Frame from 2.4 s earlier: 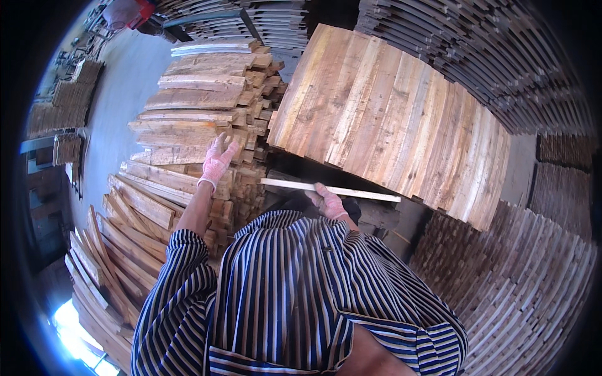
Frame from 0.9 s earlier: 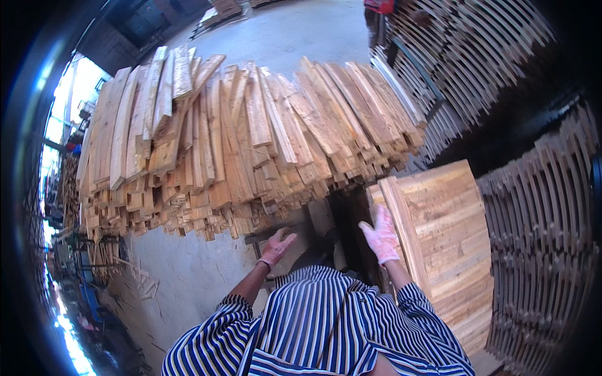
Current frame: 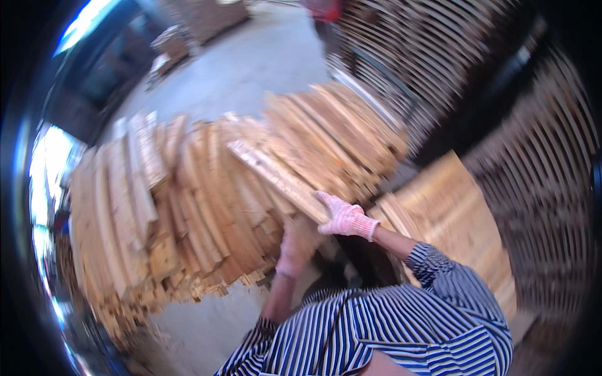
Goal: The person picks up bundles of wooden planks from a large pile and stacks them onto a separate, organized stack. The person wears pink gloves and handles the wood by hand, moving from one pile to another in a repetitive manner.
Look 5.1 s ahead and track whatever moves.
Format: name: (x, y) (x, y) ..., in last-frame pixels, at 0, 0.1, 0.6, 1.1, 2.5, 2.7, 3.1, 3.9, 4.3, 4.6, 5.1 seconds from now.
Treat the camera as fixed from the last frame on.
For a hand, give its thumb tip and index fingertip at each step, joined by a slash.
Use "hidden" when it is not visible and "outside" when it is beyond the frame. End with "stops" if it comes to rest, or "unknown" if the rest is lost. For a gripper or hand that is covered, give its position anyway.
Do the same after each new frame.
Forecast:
pale wooden plank: (402, 224) (402, 224) (446, 259) (442, 271) hidden hidden (422, 261) stops
light brown wooden plank: (280, 181) (318, 214) (462, 305) (459, 337) hidden hidden hidden hidden (460, 329) stops
wide pale wooden plank: hidden hidden hidden hidden (283, 147) (273, 144) (265, 152) (378, 186) (550, 275) (526, 295) (514, 291)
brown wooden plank: hidden hidden hidden hidden hidden hidden hidden (382, 197) (518, 260) (511, 249) (501, 237)
left hand: (294, 217)/(304, 208) (285, 194)/(307, 188) (426, 276)/(428, 245) (412, 265)/(430, 250) (322, 286)/(307, 276) (317, 252)/(308, 243) (295, 218)/(303, 214) (336, 183)/(355, 190) (458, 228)/(453, 225) (462, 232)/(468, 205) (470, 220)/(482, 206)
right hand: (322, 229)/(318, 193) (361, 267)/(355, 227) (440, 315)/(459, 295) (446, 342)/(457, 327) (312, 191)/(313, 161) (306, 187)/(310, 161) (282, 204)/(293, 172) (378, 264)/(380, 222) (456, 251)/(468, 234) (492, 307)/(507, 291) (501, 290)/(506, 279)

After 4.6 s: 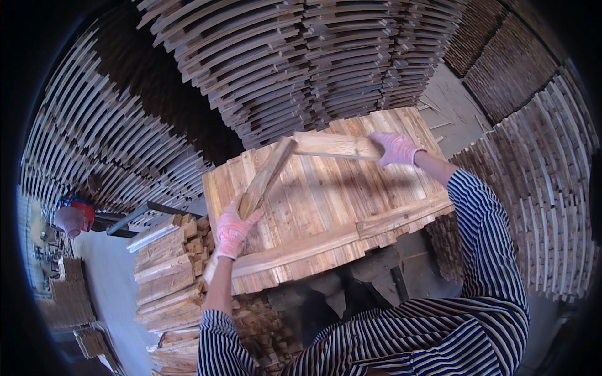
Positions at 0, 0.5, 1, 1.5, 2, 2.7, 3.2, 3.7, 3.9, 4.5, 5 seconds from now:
wide pale wooden plank: (354, 148) (370, 131) (346, 132) (347, 134) hidden hidden hidden (364, 130) stops
brown wooden plank: (254, 196) (281, 156) (258, 163) (164, 308) stops
bundle of wooden planks: outside outside outside outside outside outside (182, 361) (213, 336) (214, 332) (209, 324) (147, 225)
left hand: (262, 212)/(238, 192) (271, 174)/(262, 153) (270, 177)/(257, 165) (268, 279)/(237, 276) unknown
right hand: (382, 166)/(370, 137) (377, 130)/(366, 121) (366, 134)/(356, 123) (363, 137)/(357, 120) (216, 336)/(188, 316) outside (182, 348)/(183, 339) (228, 338)/(218, 316) (233, 336)/(228, 321) (241, 315)/(222, 297) (216, 252)/(202, 213)

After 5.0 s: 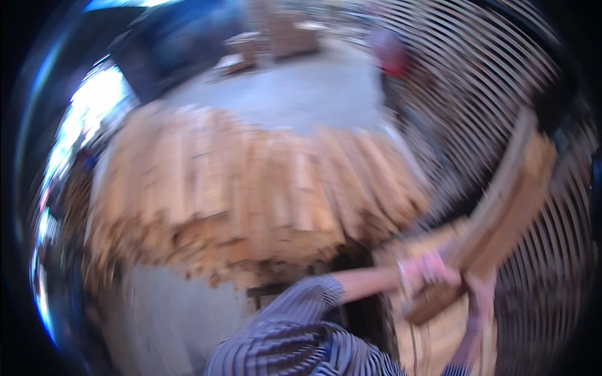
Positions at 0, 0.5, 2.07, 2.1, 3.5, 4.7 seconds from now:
bundle of wooden planks: (494, 221) (488, 266) (429, 258) (421, 255) (430, 272) (434, 273)
left hand: (447, 283)/(454, 277) (471, 246)/(475, 267) (424, 245)/(430, 225) (421, 244)/(427, 225) (424, 244)/(430, 227) (412, 251)/(402, 229)
right hand: (469, 276)/(482, 255) (445, 296)/(476, 276) (440, 280)/(459, 282) (442, 286)/(463, 287) (456, 323)/(466, 328) (455, 300)/(464, 308)

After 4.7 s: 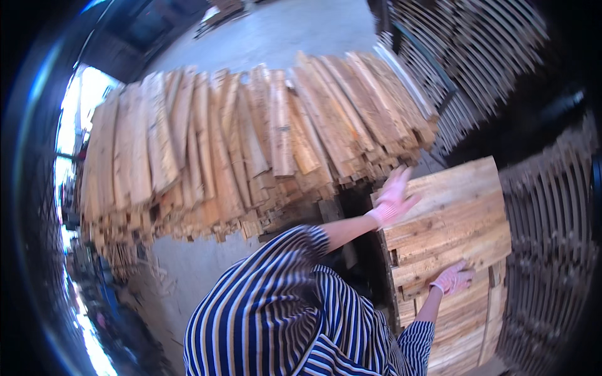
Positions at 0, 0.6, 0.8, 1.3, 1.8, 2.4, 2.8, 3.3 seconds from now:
bundle of wooden planks: (287, 125) (276, 114) (273, 126) (298, 133) (285, 116) (300, 153) (380, 106) (516, 222)
left hand: (419, 197)/(408, 168) (289, 160)/(280, 143) (295, 171)/(284, 155) (290, 123)/(261, 116) (286, 122)/(268, 122) (303, 164)/(315, 163) (383, 180)/(393, 179) (504, 236)/(516, 198)
right hand: (467, 260)/(476, 270) (460, 242)/(480, 246) (372, 197)/(390, 180) (324, 186)/(340, 160) (292, 142)/(309, 119) (325, 187)/(327, 180) (400, 229)/(429, 165) (461, 227)/(492, 215)

